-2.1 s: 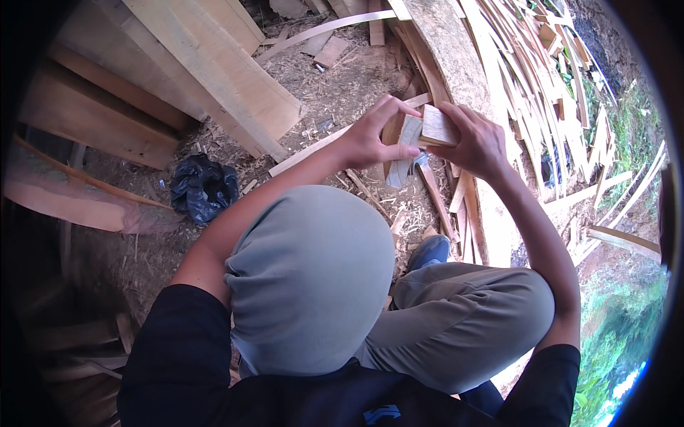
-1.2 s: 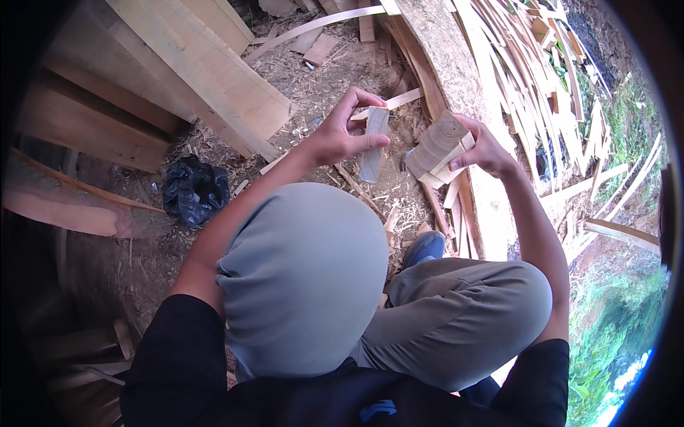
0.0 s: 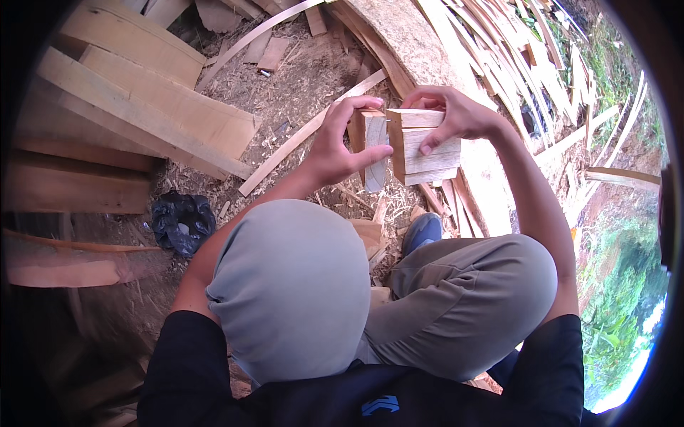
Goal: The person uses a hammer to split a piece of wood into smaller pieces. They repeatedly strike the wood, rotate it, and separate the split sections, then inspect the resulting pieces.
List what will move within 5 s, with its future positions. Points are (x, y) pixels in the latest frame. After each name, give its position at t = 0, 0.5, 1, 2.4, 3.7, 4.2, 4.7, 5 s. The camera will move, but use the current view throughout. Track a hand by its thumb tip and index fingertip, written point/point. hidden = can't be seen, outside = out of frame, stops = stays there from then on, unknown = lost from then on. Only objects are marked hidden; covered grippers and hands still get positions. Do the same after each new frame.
short wooden plank: (372, 147) (368, 150) (377, 151) (370, 149) (359, 147) (353, 150) stops
thick wooden block: (425, 145) (418, 143) (427, 146) (416, 143) (405, 121) (410, 173) (408, 174) (408, 162)
left hand: (388, 155)/(377, 107) (383, 158)/(381, 105) (394, 157)/(390, 111) (386, 153)/(371, 109) (368, 140)/(361, 101) (362, 148)/(358, 106) stops
right hand: (423, 154)/(404, 111) (415, 155)/(400, 109) (424, 155)/(403, 110) (415, 156)/(399, 110) (414, 143)/(410, 120) (414, 200)/(415, 171) (405, 175)/(417, 165) (413, 157)/(417, 144)

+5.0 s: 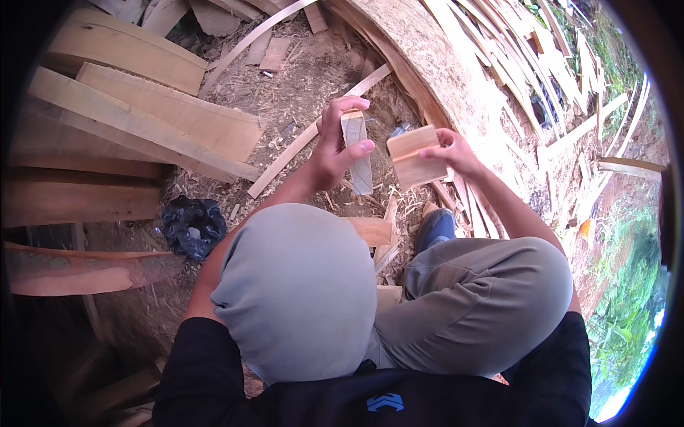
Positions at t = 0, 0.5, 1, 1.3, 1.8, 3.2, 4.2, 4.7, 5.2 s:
short wooden plank: (357, 152) (348, 153) (344, 156) (322, 143) (319, 146) (389, 131) (373, 146) (361, 148) (337, 162)
thick wooden block: (417, 157) (404, 143) (397, 146) (374, 153) (376, 154) (433, 123) (422, 130) (396, 143) (344, 164)
left hand: (366, 148)/(362, 107) (364, 153)/(352, 105) (364, 159)/(346, 108) (342, 172)/(322, 106) (340, 175)/(317, 109) (385, 190)/(390, 78) (373, 188)/(352, 89) (347, 193)/(370, 88) (330, 195)/(347, 117)
right hand: (421, 152)/(426, 138) (414, 149)/(416, 112) (408, 155)/(413, 118) (381, 160)/(393, 125) (382, 163)/(397, 127) (446, 120)/(438, 95) (437, 128)/(427, 97) (415, 131)/(396, 120) (355, 151)/(350, 157)

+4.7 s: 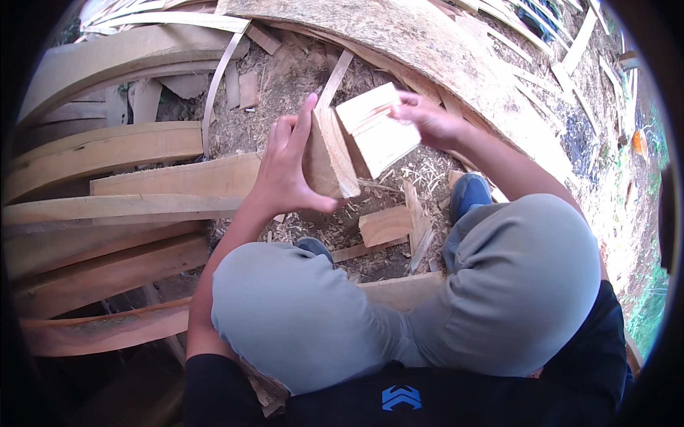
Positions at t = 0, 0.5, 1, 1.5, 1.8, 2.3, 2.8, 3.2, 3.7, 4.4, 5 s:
short wooden plank: (329, 155) (331, 169) (334, 168) (331, 166) (332, 173) (329, 171) (328, 169) stops
thick wooden block: (378, 128) (352, 162) (360, 161) (370, 158) (365, 171) (366, 165) (378, 154) stops
claw hammer with wooden handle: (438, 139) (438, 139) (438, 139) (438, 139) (438, 139) (438, 139) (438, 139) (422, 134) stops
left hand: (338, 200)/(309, 95) (338, 202)/(322, 123) (341, 200)/(331, 122) (341, 201)/(338, 122) (348, 199)/(333, 124) (347, 198)/(332, 120) (319, 207)/(316, 137) (315, 210)/(316, 140) stops
right hand: (387, 110)/(373, 104) (357, 147)/(359, 153) (369, 184)/(347, 125) (376, 194)/(354, 116) (365, 197)/(343, 124) (370, 192)/(349, 126) (386, 188)/(386, 98) (437, 170)/(438, 133) (436, 157)/(434, 139) (435, 157)/(433, 140) (434, 152)/(435, 135)

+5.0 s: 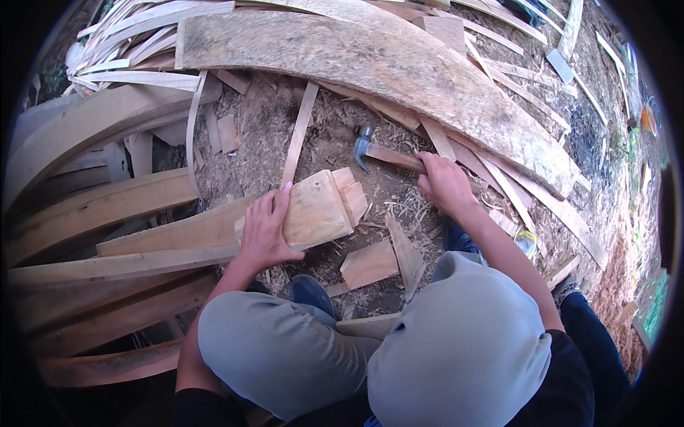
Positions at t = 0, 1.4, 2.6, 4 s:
short wooden plank: (303, 213) (282, 216) (287, 214) (291, 214)
claw hammer with wooden handle: (402, 159) (432, 143) (425, 150) (416, 153)
left hand: (299, 251)/(287, 183) (284, 257)/(267, 187) (286, 254)/(269, 185) (282, 251)/(272, 183)
right hand: (423, 177)/(422, 158) (441, 176)/(442, 171) (434, 181)/(437, 177) (428, 185)/(429, 175)

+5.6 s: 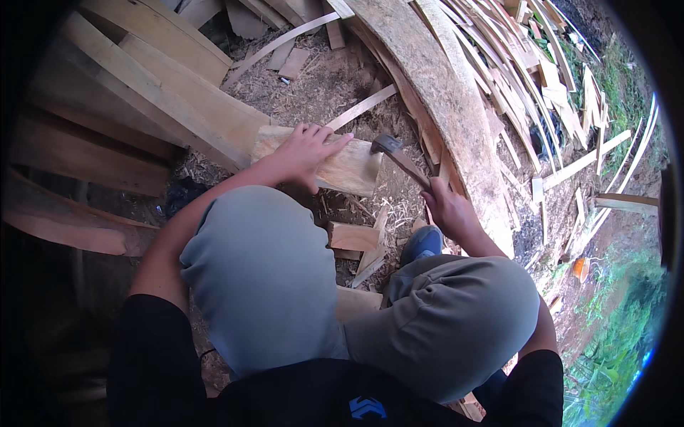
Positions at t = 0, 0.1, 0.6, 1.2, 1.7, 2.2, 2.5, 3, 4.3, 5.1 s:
short wooden plank: (326, 161) (330, 162) (335, 162) (328, 164) (330, 164) (332, 160) (332, 161) (334, 161) (327, 164) (366, 162)
thick wooden block: (382, 178) (382, 178) (382, 178) (382, 178) (382, 178) hidden hidden hidden (384, 175) (410, 176)
claw hammer with wooden handle: (410, 169) (413, 169) (408, 181) (392, 192) (428, 174) (420, 160) (411, 171) (414, 179) (423, 161) (423, 161)
left hand: (310, 190)/(350, 134) (311, 188)/(353, 134) (313, 190)/(350, 134) (301, 194)/(331, 135) (312, 194)/(347, 136) (319, 190)/(356, 134) (320, 189)/(357, 134) (320, 191)/(358, 136) (313, 210)/(322, 133) (342, 215)/(358, 132)
right hand: (424, 195)/(435, 189) (428, 194)/(440, 189) (421, 205)/(430, 202) (403, 214)/(405, 215) (437, 206)/(439, 204) (434, 195)/(441, 184) (429, 200)/(436, 190) (427, 207)/(436, 204) (404, 225)/(432, 165) (402, 204)/(414, 134)

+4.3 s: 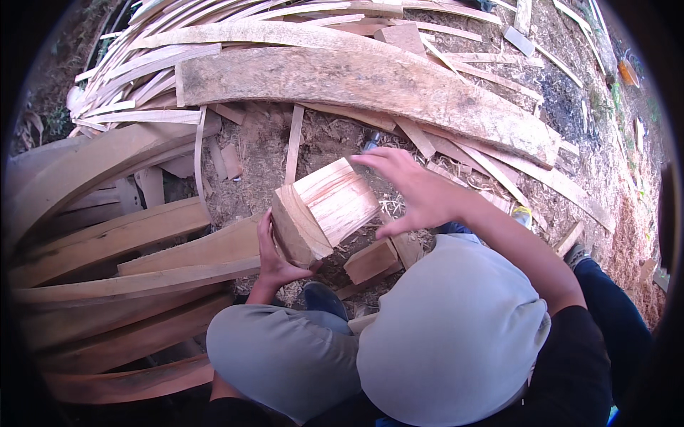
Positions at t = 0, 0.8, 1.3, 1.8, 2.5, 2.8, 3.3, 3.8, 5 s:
short wooden plank: (297, 226) (303, 214) (297, 209) (305, 198) (310, 197) (311, 194) (310, 193) (305, 199) (299, 207)
thick wooden block: (338, 200) (339, 195) (345, 204) (352, 200) hidden hidden hidden hidden (334, 191)
left hand: (319, 266)/(271, 211) (327, 265)/(287, 188) (309, 240)/(282, 180) (315, 230)/(287, 169) (323, 228)/(298, 166) (321, 225)/(299, 162) (318, 224)/(300, 161) (319, 227)/(298, 166) (318, 242)/(278, 189)
right hand: (383, 234)/(358, 158) (351, 228)/(313, 153) (347, 207)/(317, 164) (357, 199)/(321, 155) (368, 196)/(340, 143) (369, 194)/(343, 140) (369, 194)/(342, 140) (392, 171)/(367, 147) (436, 208)/(437, 204)

